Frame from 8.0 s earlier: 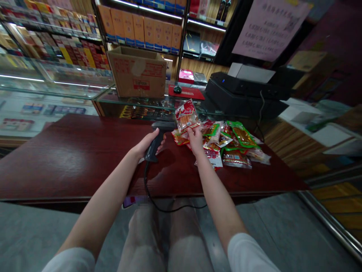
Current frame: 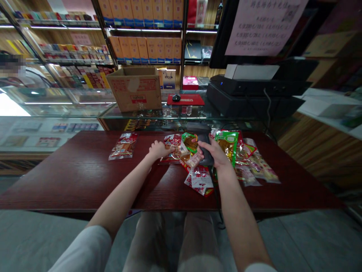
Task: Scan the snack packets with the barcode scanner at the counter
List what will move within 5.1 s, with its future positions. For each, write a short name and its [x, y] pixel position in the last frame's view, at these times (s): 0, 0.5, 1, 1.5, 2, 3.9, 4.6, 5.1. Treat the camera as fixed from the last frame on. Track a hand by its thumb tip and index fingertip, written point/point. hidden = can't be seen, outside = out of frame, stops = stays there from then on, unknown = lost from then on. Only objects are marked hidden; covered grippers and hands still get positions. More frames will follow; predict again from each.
black barcode scanner: [205, 147] [197, 143] [190, 146] [196, 145] [197, 144] [191, 148] [200, 146] [200, 145]
red and clear snack packet: [171, 148] [153, 134] [155, 136] [143, 139] [124, 142] [123, 154] stops
small orange snack packet: hidden [169, 152] [169, 152] [169, 152] [169, 152] [160, 135] [128, 141] [122, 146]
slim white snack packet: [184, 150] [184, 150] [184, 150] [184, 150] [184, 150] [184, 150] [184, 150] [171, 144]
left hand: [173, 149]/[162, 146] [157, 134]/[154, 132] [157, 132]/[155, 133] [144, 137]/[138, 132] [141, 152]/[138, 149] [159, 137]/[163, 135] [137, 144]/[130, 139] [173, 154]/[167, 148]
right hand: [197, 142]/[196, 141] [191, 146]/[192, 145] [185, 153]/[187, 151] [191, 148]/[190, 147] [191, 147]/[192, 147] [186, 152]/[187, 150] [194, 145]/[193, 145] [194, 145]/[194, 144]

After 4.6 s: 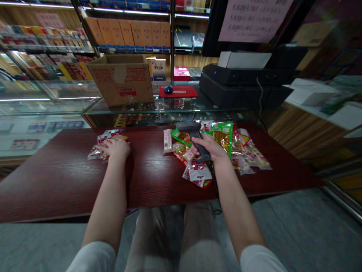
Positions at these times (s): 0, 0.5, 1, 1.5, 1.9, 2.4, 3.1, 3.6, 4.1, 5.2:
black barcode scanner: [197, 139] [197, 138] [195, 138] [208, 138] [225, 138] [227, 139] [225, 137] [221, 140] [231, 139] [234, 149]
small orange snack packet: [118, 139] [113, 145] [113, 145] [113, 145] [113, 145] [113, 145] [113, 145] [113, 145] hidden hidden
slim white snack packet: [167, 141] [167, 139] [154, 124] [130, 129] [111, 135] stops
green snack packet: [182, 138] [182, 138] [182, 138] [182, 138] [182, 138] [178, 132] [174, 126] [170, 121] [127, 140] [120, 144]
slim white snack packet: [191, 153] [191, 153] [191, 153] [191, 153] [191, 153] [191, 153] [191, 153] [191, 153] [191, 153] [196, 131]
left hand: [129, 141]/[121, 137] [168, 149]/[161, 143] [149, 136]/[148, 125] [132, 134]/[127, 132] [155, 135]/[151, 127] unknown
right hand: [190, 138]/[189, 138] [190, 139]/[190, 137] [189, 139]/[189, 138] [200, 133]/[198, 132] [216, 134]/[216, 133] [220, 136]/[220, 136] [220, 140]/[218, 139] [217, 144]/[215, 142] [228, 139]/[224, 139] [228, 152]/[225, 149]

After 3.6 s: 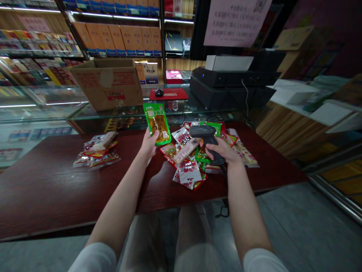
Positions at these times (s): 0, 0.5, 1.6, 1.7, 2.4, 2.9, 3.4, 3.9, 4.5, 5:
black barcode scanner: [209, 141] [218, 140] [222, 149] [221, 150] [220, 155] [220, 154] [219, 153] [213, 155] [214, 167] [224, 165]
green snack packet: [158, 124] [116, 145] [109, 150] stops
slim white snack packet: [186, 150] [186, 150] [183, 132] [182, 134] [132, 137] [123, 149] stops
white packet of dark snack: [182, 138] [182, 138] [182, 138] [182, 138] [182, 138] [182, 138] [175, 138] [154, 135] [133, 139] [133, 146]
small orange snack packet: hidden [171, 152] [171, 152] [171, 152] [171, 152] [171, 152] [171, 152] [171, 152] [171, 152] [183, 149]
left hand: [160, 130]/[157, 122] [114, 145]/[109, 142] [181, 141]/[178, 134] [180, 142]/[177, 133] [131, 143]/[126, 138] [173, 141]/[165, 142] [174, 136]/[170, 132] [153, 135]/[148, 132] [133, 142]/[127, 129] [183, 152]/[176, 147]
right hand: [205, 145]/[204, 144] [214, 139]/[212, 140] [215, 153]/[213, 150] [215, 154]/[213, 151] [214, 156]/[211, 151] [214, 155]/[211, 150] [214, 155]/[210, 150] [205, 161]/[204, 155] [207, 172]/[207, 169] [217, 169]/[215, 165]

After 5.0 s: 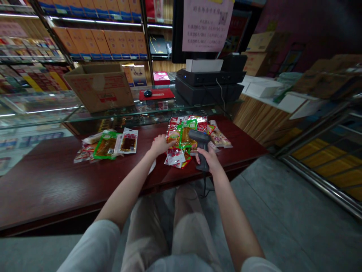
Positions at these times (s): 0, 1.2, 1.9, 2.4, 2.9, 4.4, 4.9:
black barcode scanner: [202, 145] [168, 146] [203, 134] [199, 139] [166, 135] [201, 138] [181, 141]
small orange snack packet: [172, 139] [140, 131] [134, 140] [134, 140] hidden hidden hidden
white packet of dark snack: hidden hidden [172, 141] [159, 142] [143, 136] [147, 152] [147, 152]
small orange snack packet: hidden hidden hidden hidden [158, 140] [156, 141] [150, 133]
left hand: [172, 142]/[166, 139] [138, 126]/[140, 127] [173, 145]/[165, 142] [158, 137]/[156, 134] [144, 135]/[142, 127] [154, 143]/[151, 142] [145, 136]/[142, 129]
right hand: [196, 148]/[196, 146] [163, 148]/[162, 147] [199, 136]/[197, 135] [194, 141]/[193, 139] [159, 136]/[161, 137] [195, 140]/[196, 139] [176, 143]/[177, 143]

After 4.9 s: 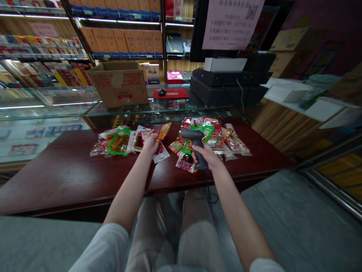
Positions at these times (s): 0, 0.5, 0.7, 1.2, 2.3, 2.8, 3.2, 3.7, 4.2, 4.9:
black barcode scanner: [196, 144] [175, 145] [174, 145] [192, 143] [205, 146] [193, 146] [184, 146] [178, 147] [177, 149] [208, 131]
small orange snack packet: [163, 132] [152, 129] [153, 128] [145, 137] [135, 136] stops
small orange snack packet: [176, 147] [176, 147] [176, 147] [176, 147] [176, 143] [160, 130] [150, 133] [149, 138] [152, 140] [147, 137]
left hand: [157, 135]/[155, 127] [151, 133]/[145, 122] [153, 132]/[146, 120] [164, 144]/[163, 137] [173, 147]/[171, 142] [157, 132]/[153, 126] [147, 130]/[148, 127] [140, 125]/[151, 126] [148, 125]/[150, 119] [169, 134]/[166, 128]
right hand: [191, 146]/[191, 145] [167, 144]/[170, 144] [166, 145]/[170, 145] [187, 144]/[187, 144] [200, 147]/[200, 145] [187, 147]/[190, 146] [178, 147]/[179, 146] [172, 149]/[172, 150] [171, 151]/[171, 151] [203, 131]/[202, 132]

